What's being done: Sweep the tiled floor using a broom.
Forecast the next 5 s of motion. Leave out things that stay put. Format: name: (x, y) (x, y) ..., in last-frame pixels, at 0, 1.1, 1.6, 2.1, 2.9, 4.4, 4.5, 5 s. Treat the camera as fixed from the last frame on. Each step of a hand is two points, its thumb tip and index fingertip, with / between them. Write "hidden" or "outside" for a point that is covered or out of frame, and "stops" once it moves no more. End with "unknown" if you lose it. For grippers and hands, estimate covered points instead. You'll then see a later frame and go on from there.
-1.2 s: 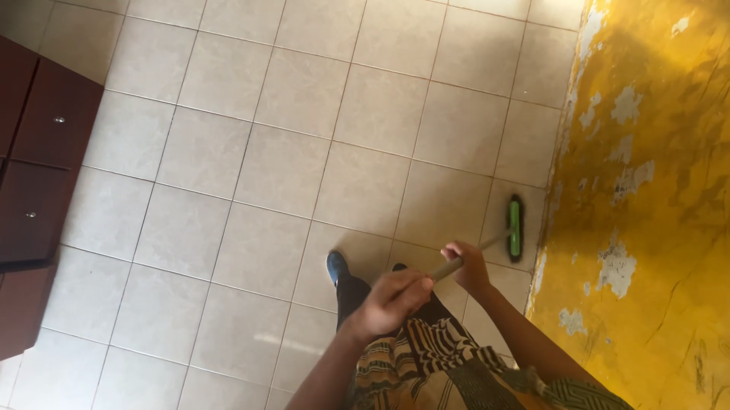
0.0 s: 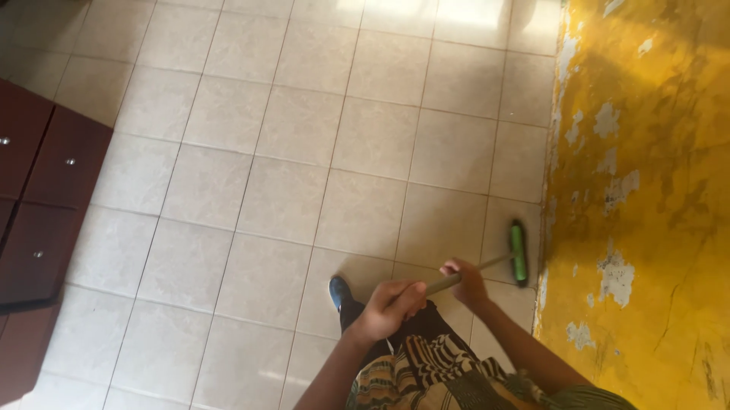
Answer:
broom with green head: (518, 253) (540, 257) (382, 226) (464, 234) (363, 217) (504, 223) (551, 244) (458, 203)
left hand: (417, 287)/(413, 308) (452, 304)/(442, 316) (458, 326)/(432, 343) (439, 349)/(404, 355) (485, 311)/(440, 323) (495, 310)/(460, 325) (482, 283)/(471, 300) (475, 266)/(448, 286)
right hand: (438, 267)/(444, 267) (458, 269)/(462, 269) (362, 253)/(367, 252) (397, 266)/(400, 267) (358, 243)/(363, 243) (425, 251)/(429, 251) (458, 255)/(462, 255) (412, 231)/(418, 223)

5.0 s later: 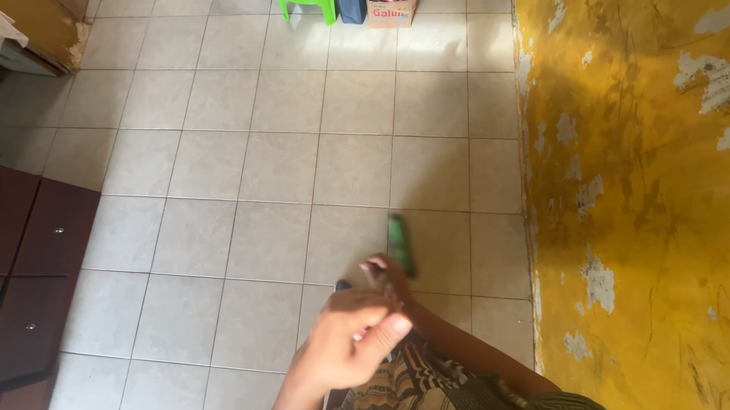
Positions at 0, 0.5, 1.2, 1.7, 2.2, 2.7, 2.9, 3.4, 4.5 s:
broom with green head: (399, 244) (423, 182) (296, 127) (425, 46) (466, 67) (358, 24) (441, 22) (443, 49) (408, 132)
left hand: (401, 313)/(381, 336) (340, 249)/(317, 264) (288, 142)/(269, 162) (365, 65)/(335, 81) (402, 41)/(397, 61) outside/(401, 20) (401, 29)/(383, 50) (375, 48)/(377, 69) (288, 142)/(311, 167)
right hand: (370, 271)/(375, 263) (375, 226)/(376, 225) (284, 176)/(286, 174) (379, 131)/(378, 130) (414, 125)/(410, 127) (341, 103)/(342, 100) (387, 102)/(386, 103) (386, 118)/(387, 120) (364, 193)/(362, 190)

